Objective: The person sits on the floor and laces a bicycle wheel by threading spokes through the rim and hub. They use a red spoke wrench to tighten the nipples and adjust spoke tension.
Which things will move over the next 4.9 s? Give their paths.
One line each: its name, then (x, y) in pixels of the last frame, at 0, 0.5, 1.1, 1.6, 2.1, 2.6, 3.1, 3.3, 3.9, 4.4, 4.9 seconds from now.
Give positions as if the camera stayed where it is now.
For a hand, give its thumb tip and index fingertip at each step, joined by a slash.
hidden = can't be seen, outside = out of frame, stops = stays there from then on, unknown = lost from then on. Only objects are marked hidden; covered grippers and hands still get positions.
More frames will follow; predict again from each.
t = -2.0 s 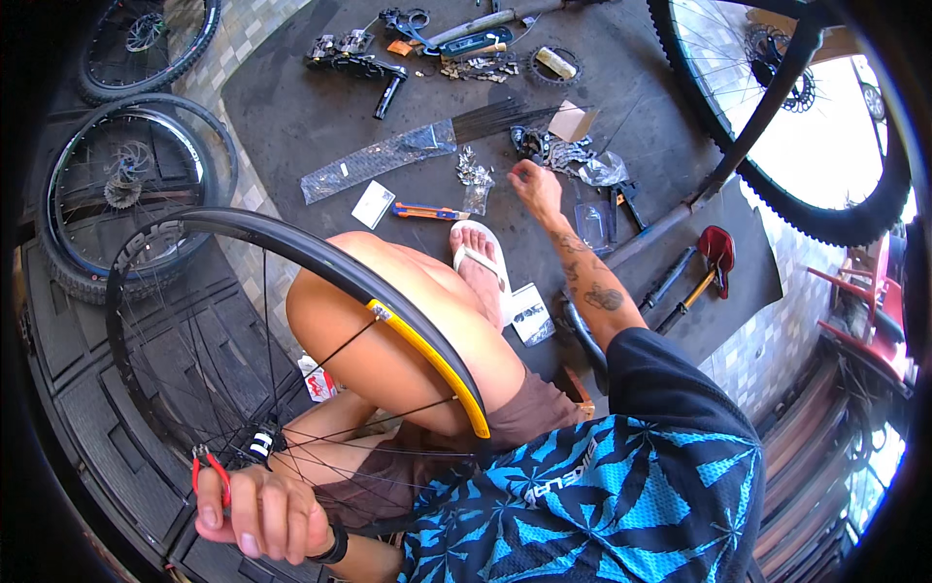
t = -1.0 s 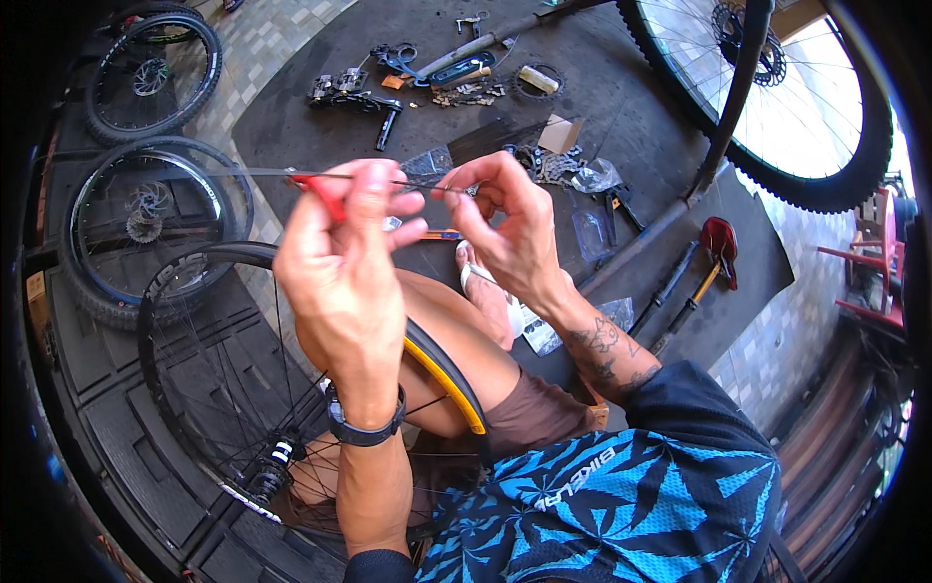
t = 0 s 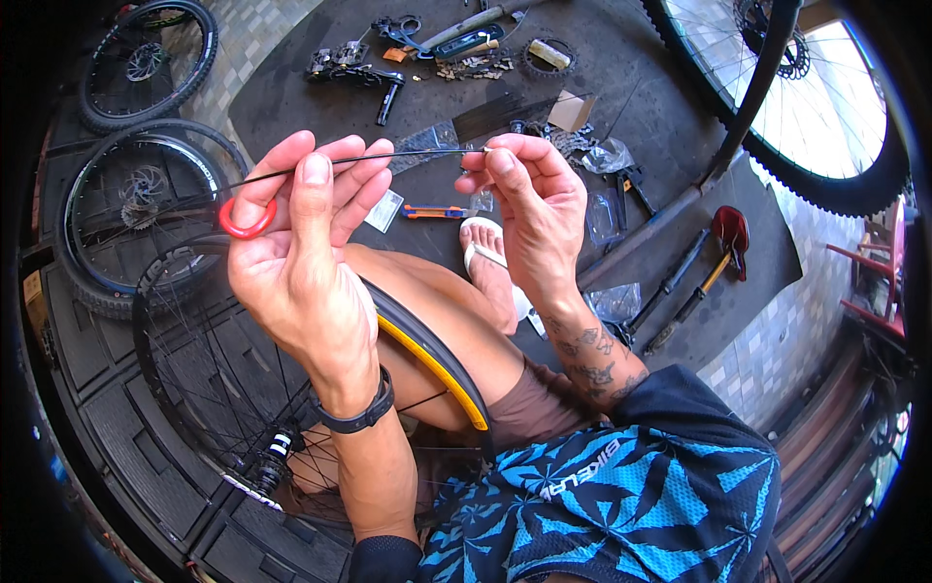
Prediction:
red spoke wrench: (248, 217) (252, 219) (192, 309) (180, 350) (209, 378) (199, 378) (76, 310) (147, 332) (233, 311) (231, 308) (224, 306)
thin black spoke: (309, 168) (317, 179) (244, 337) (257, 328) (268, 320) (259, 328) (208, 193) (190, 100) (243, 128) (290, 74) (257, 102)
small silver spoke nipple: (475, 150) (495, 177) (415, 487) (384, 383) (363, 276) (354, 289) (295, 240) (277, 225) (240, 191) hidden hidden
left hand: (306, 153)/(308, 140) (323, 169)/(328, 145) (199, 312)/(224, 257) (186, 329)/(197, 304) (212, 339)/(225, 319) (209, 342)/(216, 321) (89, 316)/(118, 275) (155, 302)/(175, 307) (254, 309)/(247, 302) (250, 305)/(245, 300) (247, 307)/(247, 310)
right hand: (498, 154)/(488, 144) (514, 150)/(490, 192) (535, 167)/(542, 168) (530, 165)/(533, 169) (384, 281)/(390, 257) (374, 301)/(368, 277) (254, 294)/(250, 281) (197, 161)/(199, 161) (244, 181)/(233, 158) (258, 185)/(254, 172) (256, 162)/(252, 143)

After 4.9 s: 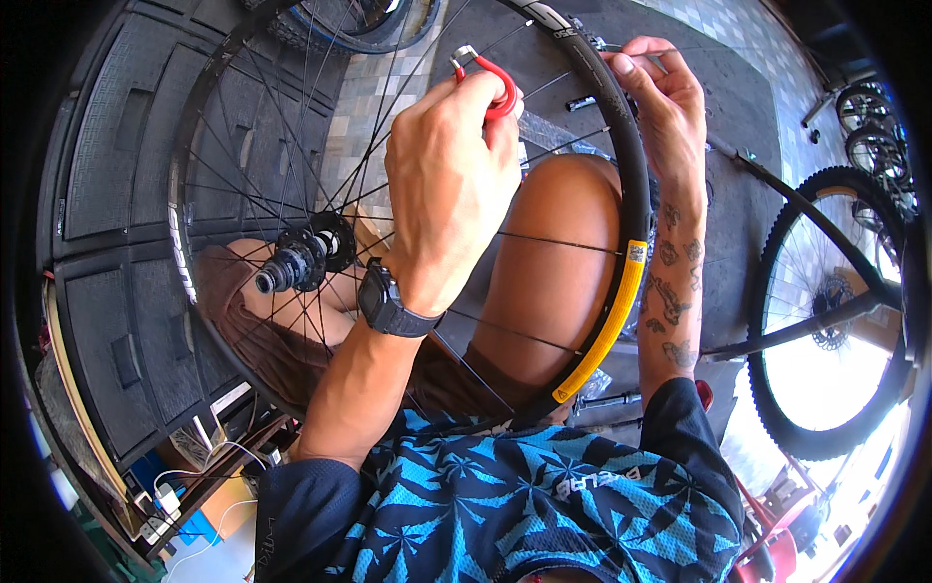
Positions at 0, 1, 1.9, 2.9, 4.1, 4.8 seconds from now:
red spoke wrench: (488, 80) (485, 72) (490, 43) (530, 71) (544, 80) (535, 76)
thin black spoke: (673, 51) (662, 27) (628, 41) (611, 40) (600, 38) (603, 43)
left hand: (508, 107)/(502, 108) (502, 102)/(502, 97) (495, 44)/(483, 64) (522, 69)/(523, 66) (548, 79)/(536, 58) (550, 84)/(536, 64)
right hand: (623, 61)/(622, 47) (608, 49)/(601, 42) (621, 35)/(606, 31) (604, 35)/(586, 29) (600, 36)/(585, 27) (608, 38)/(589, 27)

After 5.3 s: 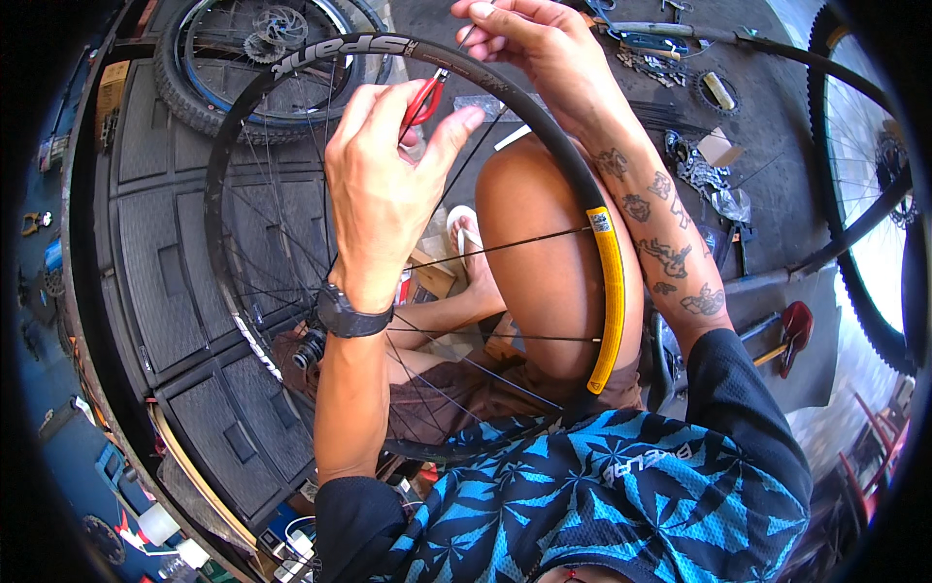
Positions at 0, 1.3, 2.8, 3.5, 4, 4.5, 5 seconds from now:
black bicycle wheel with yellow rim label: (396, 267) (396, 267) (396, 267) (396, 267) (385, 275) (416, 245) (484, 219)
red spoke wrench: (424, 101) (428, 87) (429, 93) (413, 113) (213, 287) (283, 380) (281, 388)
left hand: (461, 110)/(424, 85) (432, 99)/(409, 82) (428, 98)/(407, 82) (433, 116)/(408, 79) (206, 286)/(219, 289) (276, 385)/(291, 372) (277, 404)/(276, 381)
right hand: (477, 10)/(456, 12) (474, 13)/(456, 16) (476, 13)/(457, 15) outside (600, 202)/(640, 214) outside (833, 184)/(794, 151)

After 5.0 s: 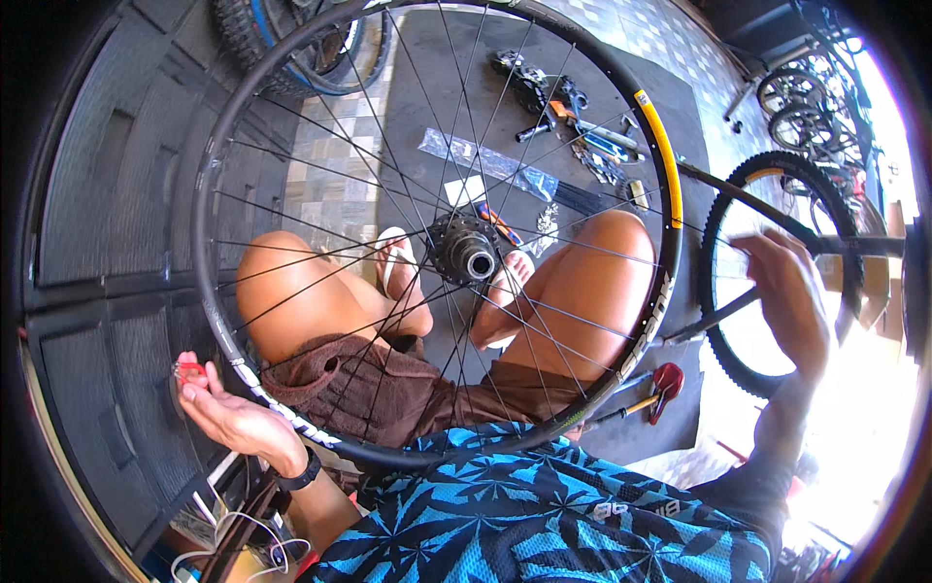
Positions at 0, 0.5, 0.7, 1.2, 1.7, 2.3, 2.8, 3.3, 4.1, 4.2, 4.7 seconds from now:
black bicycle wheel with yellow rim label: (454, 240) (465, 239) (463, 230) (465, 215) (465, 215) (465, 215) (465, 215) (465, 215) (465, 215) (465, 215) (479, 204)
red spoke wrench: (189, 372) (242, 160) (298, 176) (326, 179) (394, 198) (416, 199) (443, 200) (457, 203) (482, 207) (478, 204) (471, 257)
thin black spoke: hidden hidden hidden (486, 178) (481, 198) (480, 208) (483, 209) hidden hidden hidden hidden
left hand: (183, 392)/(182, 360) (239, 205)/(279, 183) (314, 201)/(324, 188) (346, 206)/(349, 192) (403, 215)/(395, 212) (440, 221)/(422, 204) (468, 226)/(448, 209) (478, 229)/(458, 212) (498, 233)/(480, 210) (495, 229)/(474, 205) (504, 292)/(492, 254)
right hand: (752, 252)/(733, 235) (480, 150)/(475, 157) (478, 155)/(467, 157) (480, 162)/(474, 173) (478, 180)/(463, 199) (482, 186)/(462, 204) (486, 190)/(465, 211) (490, 199)/(467, 217) (474, 205)/(464, 221) (474, 206)/(464, 222) (469, 187)/(482, 228)

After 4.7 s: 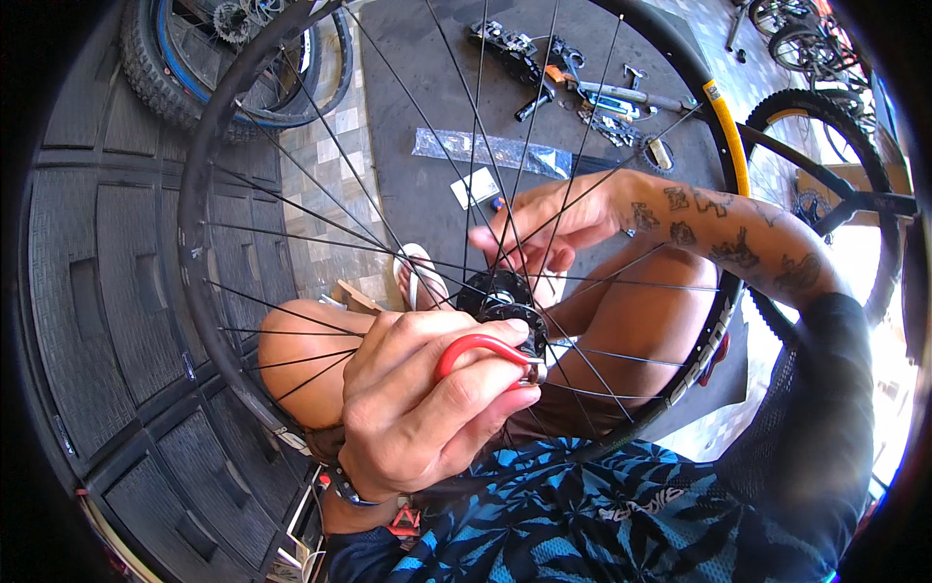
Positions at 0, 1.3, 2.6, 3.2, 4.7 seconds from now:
black bicycle wheel with yellow rim label: (488, 284) (478, 314) (471, 283) (466, 252) (474, 227)
red spoke wrench: (489, 361) (180, 459) (200, 406) (195, 338) (62, 301)
thin black spoke: hidden (552, 483) (539, 157) hidden hidden
black plastic drawer: (87, 299) (87, 299) (87, 299) (87, 299) (112, 252)
left hand: (533, 390)/(512, 358) (200, 478)/(207, 439) (215, 412)/(221, 390) (214, 347)/(202, 327) (64, 306)/(67, 304)
right hand: (473, 231)/(499, 268) (586, 517)/(562, 530) (545, 77)/(514, 22) (690, 177)/(685, 190) (706, 101)/(710, 78)

